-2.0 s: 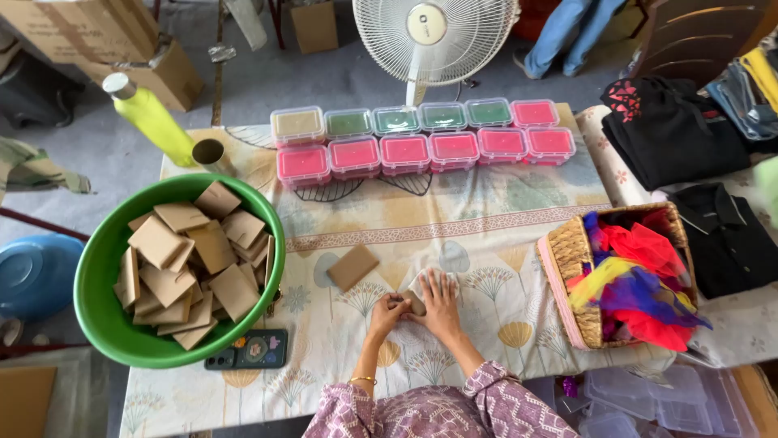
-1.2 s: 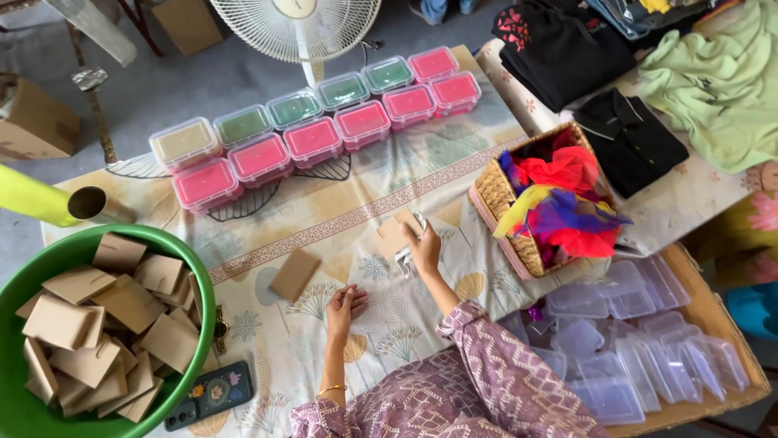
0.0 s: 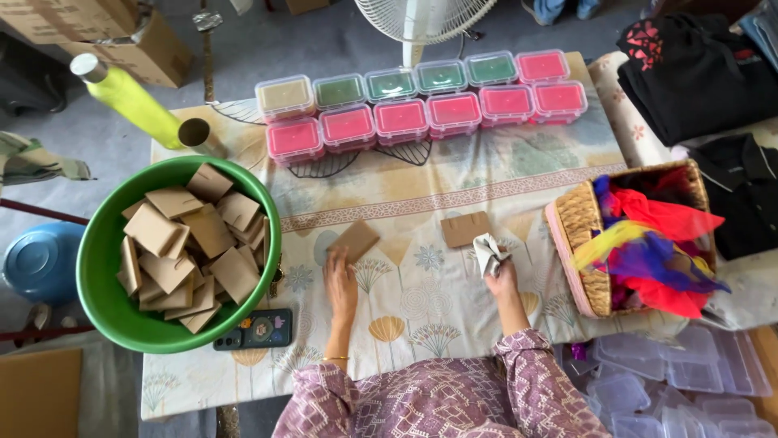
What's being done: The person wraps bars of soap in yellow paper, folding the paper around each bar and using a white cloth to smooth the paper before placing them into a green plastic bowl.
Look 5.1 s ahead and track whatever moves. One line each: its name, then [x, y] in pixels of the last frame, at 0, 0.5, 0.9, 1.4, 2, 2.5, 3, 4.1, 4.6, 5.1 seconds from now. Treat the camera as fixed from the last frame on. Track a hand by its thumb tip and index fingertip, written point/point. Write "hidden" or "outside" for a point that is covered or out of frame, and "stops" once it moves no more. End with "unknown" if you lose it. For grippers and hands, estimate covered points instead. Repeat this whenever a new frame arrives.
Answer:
tan rectangular bar: [353, 242] [365, 251] [428, 268] [422, 262] stops
white cloth: [489, 253] [482, 256] [477, 255] [422, 264] [417, 275] [418, 253] [426, 248] [413, 275] [426, 246] [425, 256]
left hand: [350, 265]/[344, 246] [373, 272]/[341, 241] [406, 278]/[413, 275] [404, 279]/[409, 274] stops
right hand: [501, 247]/[495, 242] [505, 243]/[497, 248] [490, 250]/[486, 238] [419, 274]/[411, 257] [407, 298]/[410, 270] [402, 273]/[406, 246] [413, 264]/[418, 239] [404, 302]/[406, 271] [410, 265]/[424, 233] [407, 288]/[418, 250]

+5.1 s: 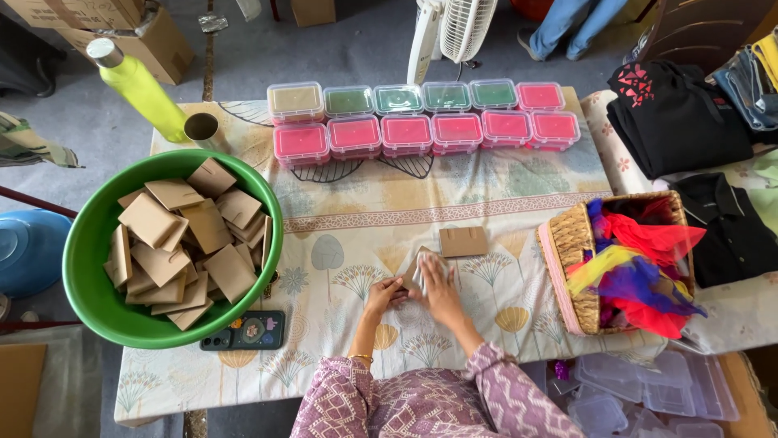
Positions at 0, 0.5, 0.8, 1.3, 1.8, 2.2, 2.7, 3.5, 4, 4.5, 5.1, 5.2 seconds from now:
white cloth: [425, 263] [412, 281] [427, 256] [423, 277] [416, 285] [427, 258] [417, 284] [421, 268] [412, 289] [421, 270] [418, 265] [411, 283]
right hand: [406, 293]/[418, 256] [394, 319]/[403, 275] [408, 277]/[422, 242] [406, 315]/[415, 273] [395, 321]/[406, 277] [411, 281]/[423, 248] [403, 321]/[409, 279] [407, 296]/[420, 260] [391, 320]/[402, 279] [398, 302]/[413, 267] [405, 286]/[413, 255] [398, 306]/[405, 272]

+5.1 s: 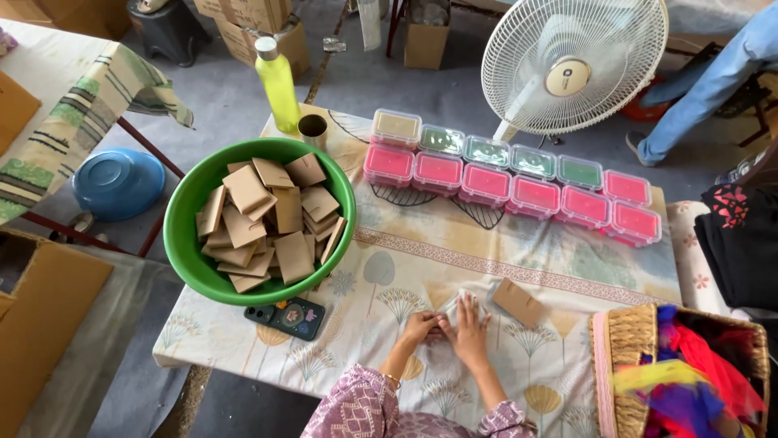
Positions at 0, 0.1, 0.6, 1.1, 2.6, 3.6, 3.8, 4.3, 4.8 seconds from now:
white cloth: [464, 305] [453, 320] [474, 304] [478, 312] [462, 319] [482, 307] [475, 308] [485, 312] [476, 320]
right hand: [446, 321]/[461, 295] [435, 338]/[451, 308] [449, 323]/[474, 295] [456, 327]/[481, 302] [428, 340]/[448, 311] [451, 319]/[468, 294] [441, 324]/[456, 298] [455, 322]/[475, 296] [437, 342]/[459, 307]

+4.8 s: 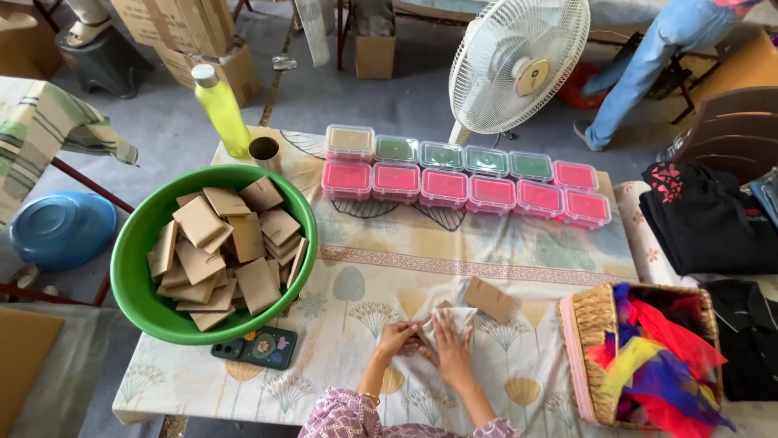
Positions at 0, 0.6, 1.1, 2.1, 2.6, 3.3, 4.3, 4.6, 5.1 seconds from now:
white cloth: [450, 322] [439, 322] [449, 323] [460, 320] [452, 322] [459, 308] [450, 317] [450, 322] [448, 314]
right hand: [415, 351]/[432, 312] [411, 355]/[425, 318] [412, 352]/[436, 313] [443, 341]/[451, 309] [422, 352]/[436, 311] [426, 336]/[436, 300] [415, 342]/[431, 306] [417, 346]/[436, 309] [447, 325]/[440, 304]

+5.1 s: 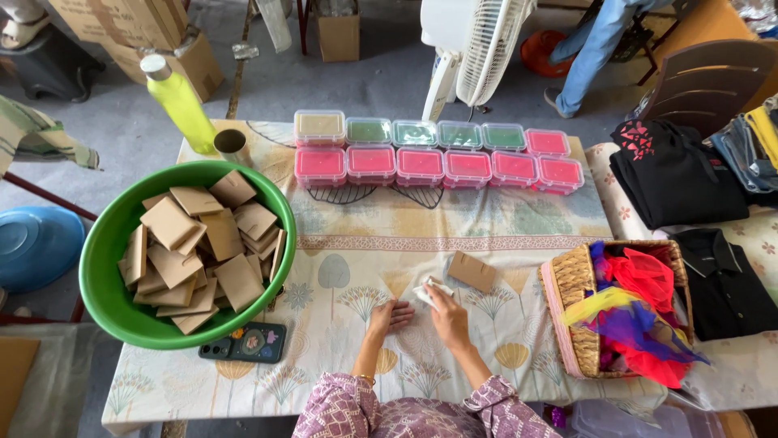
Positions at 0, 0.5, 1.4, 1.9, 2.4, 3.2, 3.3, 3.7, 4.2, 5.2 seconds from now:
tan rectangular bar: [428, 292] [422, 307] [413, 303] [410, 297] [420, 300] [415, 301] [414, 304] [420, 301] [413, 302] [413, 303]
white cloth: [432, 291] [446, 288] [424, 290] [420, 275] [417, 305] [426, 295] [428, 290] [424, 303] [427, 285] [427, 293]
right hand: [432, 302]/[423, 283] [435, 289]/[444, 284] [426, 293]/[421, 281] [423, 285]/[413, 265] [397, 326]/[400, 299] [418, 306]/[420, 285] [427, 299]/[428, 279] [403, 327]/[410, 298] [428, 294]/[424, 282] [411, 308]/[419, 282]

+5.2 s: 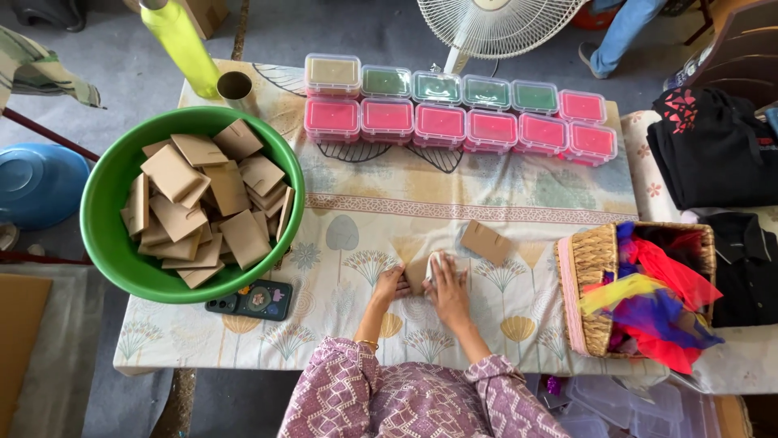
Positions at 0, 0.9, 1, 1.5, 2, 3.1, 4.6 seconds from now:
white cloth: [440, 265] [440, 252] [436, 255] [442, 258] [421, 276] [456, 250] [432, 252]
right hand: [423, 280]/[433, 253] [431, 259]/[442, 239] [423, 265]/[431, 242] [429, 272]/[442, 247] [401, 301]/[411, 267] [447, 255]/[446, 252] [422, 262]/[427, 241]

